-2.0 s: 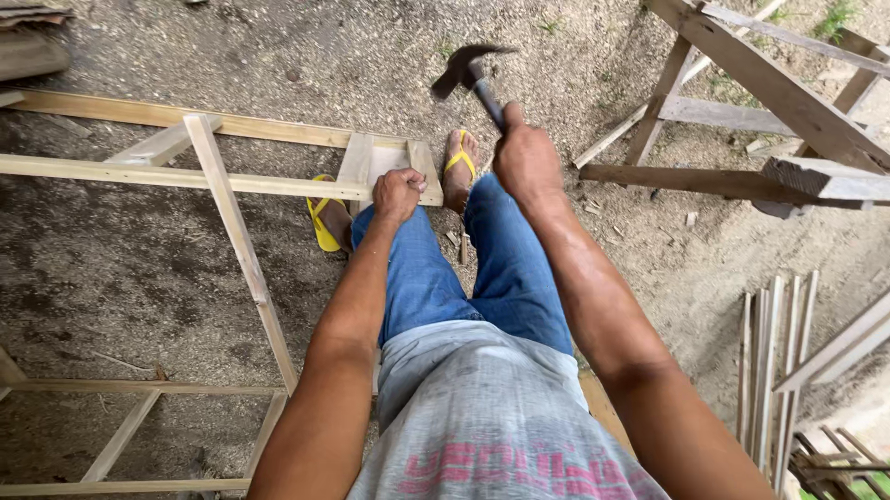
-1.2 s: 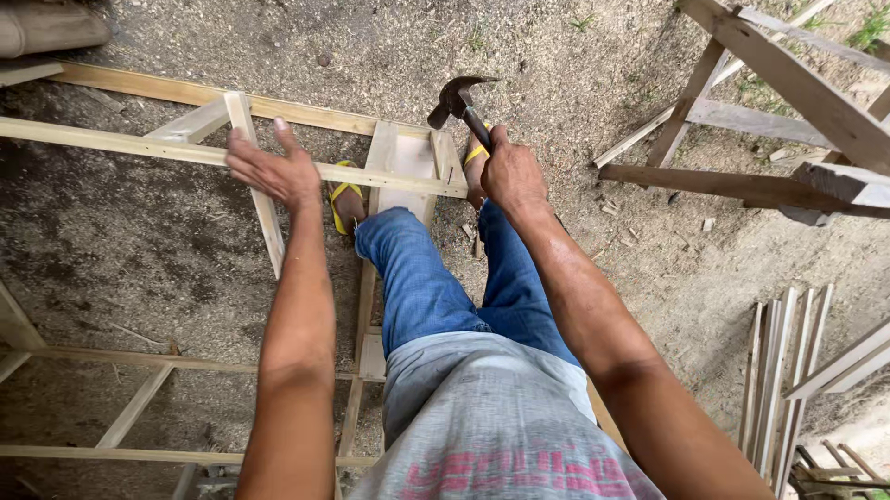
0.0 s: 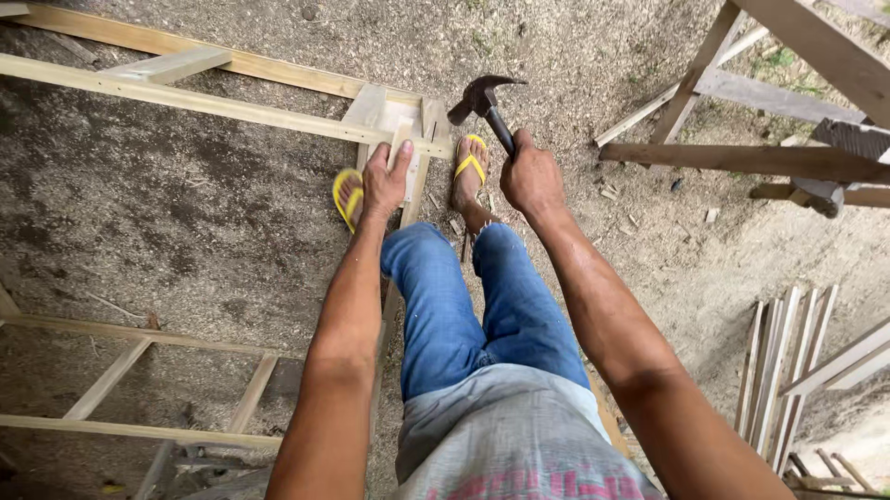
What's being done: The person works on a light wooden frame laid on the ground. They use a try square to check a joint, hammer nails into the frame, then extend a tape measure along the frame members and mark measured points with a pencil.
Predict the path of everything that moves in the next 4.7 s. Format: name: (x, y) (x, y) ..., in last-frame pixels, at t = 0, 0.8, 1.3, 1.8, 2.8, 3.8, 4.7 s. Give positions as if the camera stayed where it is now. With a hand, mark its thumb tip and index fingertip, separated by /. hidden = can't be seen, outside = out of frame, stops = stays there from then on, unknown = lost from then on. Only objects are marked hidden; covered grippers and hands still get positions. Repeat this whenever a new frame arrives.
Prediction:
claw hammer: (494, 117) (496, 122) (508, 110) (500, 118) (361, 139) (441, 118) (489, 117)
long thin wooden slat: (387, 312) (329, 415) (337, 409) (344, 377) (332, 407) (362, 342) (341, 375)
left hand: (420, 120)/(406, 133) (459, 125)/(449, 133) (478, 120)/(473, 136) (458, 128)/(442, 138) (375, 257)/(379, 248) (402, 255)/(392, 250) (438, 131)/(442, 169)
right hand: (508, 145)/(510, 139) (502, 154)/(508, 144) (515, 144)/(519, 134) (497, 149)/(507, 138) (354, 175)/(368, 172) (416, 145)/(431, 128) (480, 144)/(502, 140)

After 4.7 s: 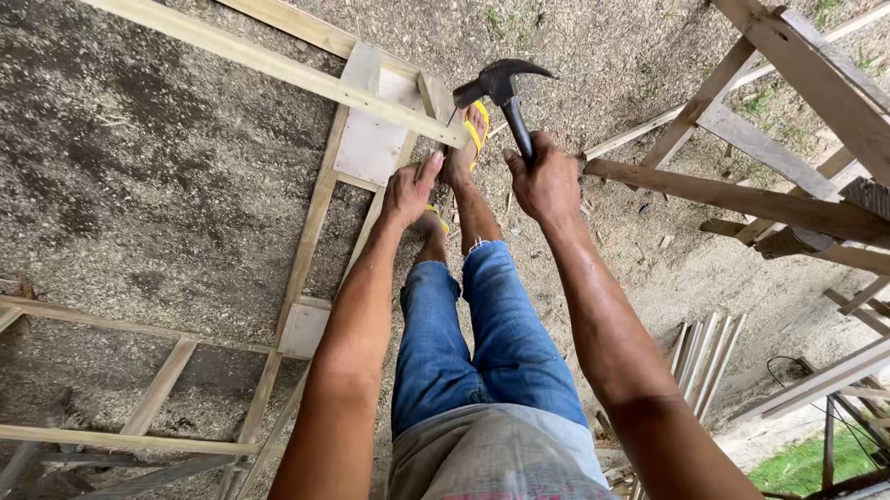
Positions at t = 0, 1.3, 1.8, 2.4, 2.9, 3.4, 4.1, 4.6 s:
claw hammer: (512, 114) outside (539, 58) outside (497, 91) (500, 91) outside (545, 68)
long thin wooden slat: (295, 399) (304, 380) (301, 378) (302, 381) stops
left hand: (459, 120)/(448, 165) (467, 101)/(462, 123) (463, 97)/(455, 109) (463, 101)/(451, 135) (464, 103)/(447, 147) (463, 105)/(451, 137) (464, 101)/(452, 136) (470, 114)/(458, 136)
right hand: (497, 143)/(520, 143) (660, 19)/(662, 23) (564, 94)/(561, 104) outside (536, 121)/(536, 118) (530, 124)/(531, 119) outside (555, 108)/(561, 105)

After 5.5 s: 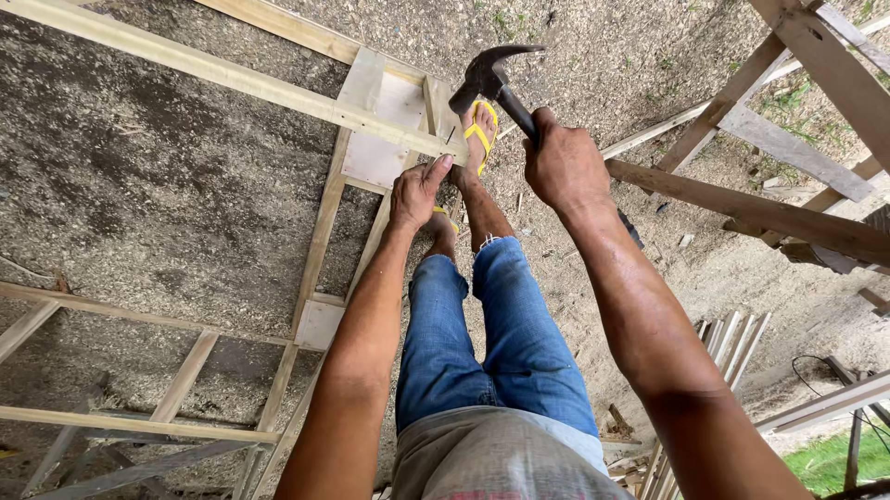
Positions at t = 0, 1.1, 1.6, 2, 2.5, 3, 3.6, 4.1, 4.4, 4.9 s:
claw hammer: (506, 99) (496, 114) (526, 98) (502, 119) (498, 118) outside (519, 103) (543, 82) (672, 32) (765, 187)
long thin wooden slat: (302, 410) (303, 409) (303, 414) (305, 410) (304, 409) (297, 417) (293, 423) (293, 429) (294, 429) (299, 415)
left hand: (464, 133)/(454, 161) (468, 129)/(453, 171) (466, 123)/(454, 171) (466, 126)/(452, 161) (465, 126)/(455, 162) (466, 125)/(458, 154) (466, 125)/(451, 163) (466, 123)/(456, 149) (465, 125)/(456, 154) (465, 124)/(459, 138)
right hand: (525, 139)/(535, 127) (548, 138)/(538, 131) (549, 137)/(553, 135) (532, 154)/(533, 147) (530, 152)/(529, 145) outside (546, 141)/(546, 140) (574, 128)/(575, 127) (659, 71)/(659, 61) (871, 21)/outside

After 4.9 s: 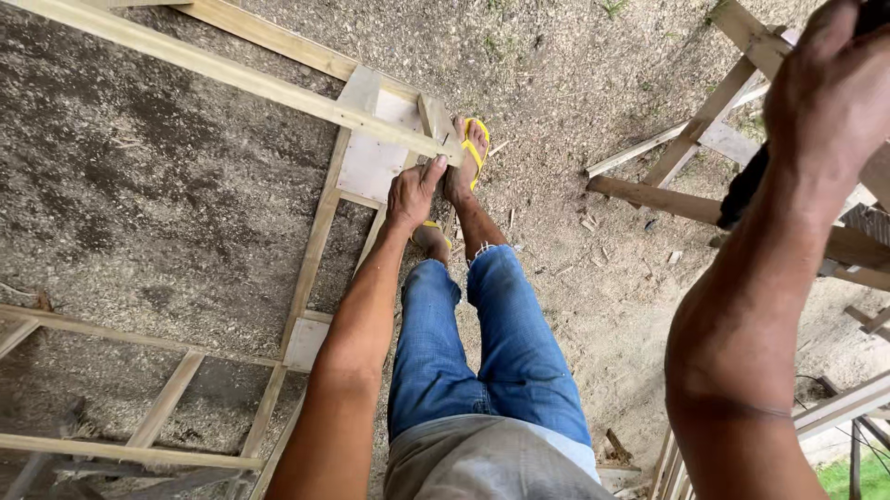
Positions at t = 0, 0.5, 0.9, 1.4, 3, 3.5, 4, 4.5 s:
claw hammer: (744, 187) (499, 118) (488, 121) (499, 104) (536, 77) (534, 69) (483, 122) (481, 128)
long thin wooden slat: (292, 419) (300, 413) (299, 424) (286, 440) (293, 435) (293, 435) (295, 426) (298, 385)
left hand: (461, 130)/(454, 147) (461, 130)/(451, 162) (460, 132)/(458, 147) (464, 132)/(453, 172) (463, 130)/(457, 138) (464, 129)/(455, 149) stops
right hand: (827, 34)/(817, 4) (537, 141)/(535, 145) (550, 119)/(547, 120) (556, 107)/(548, 107) (574, 92)/(580, 78) (568, 90)/(564, 80) (533, 120)/(525, 110) (514, 139)/(505, 133)

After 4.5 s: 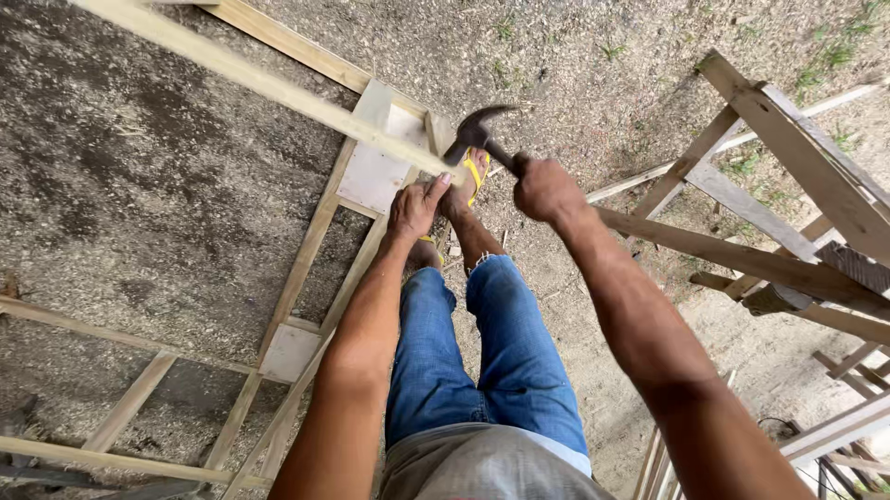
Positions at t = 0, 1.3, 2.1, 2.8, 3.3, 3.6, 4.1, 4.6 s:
claw hammer: (491, 146) (395, 189) (464, 165) (539, 138) (558, 112) (552, 102) (535, 111) (511, 142)
long thin wooden slat: (313, 364) (195, 495) (236, 459) (391, 377) stops
left hand: (476, 139)/(464, 159) (353, 297)/(351, 299) (339, 275)/(351, 274) (486, 115)/(484, 112) (488, 134)/(483, 133) (485, 135)/(482, 135) (480, 143)/(477, 145) (472, 144)/(475, 144)
right hand: (521, 158)/(512, 153) (359, 208)/(393, 194) (430, 178)/(457, 171) (527, 166)/(539, 151) (546, 148)/(561, 144) (543, 135)/(555, 131) (549, 130)/(552, 124) (536, 141)/(535, 128)

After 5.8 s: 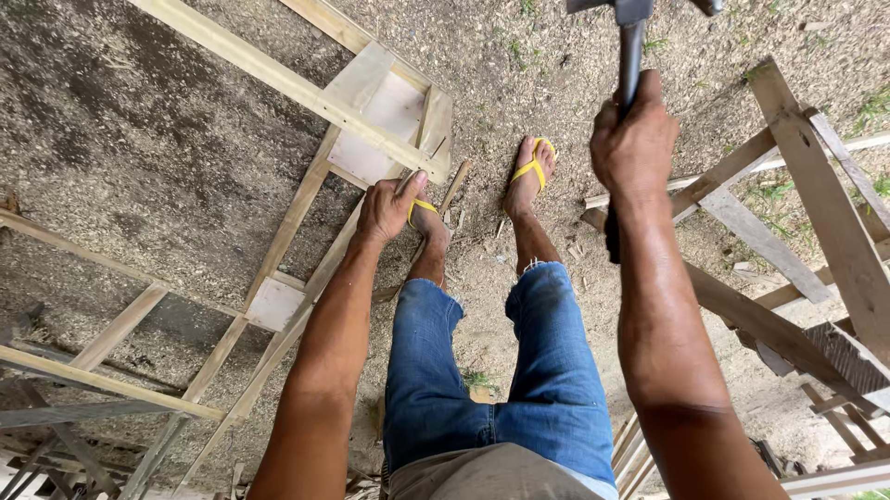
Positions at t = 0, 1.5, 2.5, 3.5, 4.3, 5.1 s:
claw hammer: (630, 53) (712, 48) (608, 75) (494, 135) (678, 60) (531, 124)
long thin wooden slat: (289, 333) (263, 354) (255, 369) (249, 391) (238, 411) (248, 413)
right hand: (593, 97)/(605, 92) (624, 73)/(627, 58) (600, 100)/(593, 97) (548, 132)/(564, 102) (586, 101)/(598, 90) (519, 157)/(527, 144)

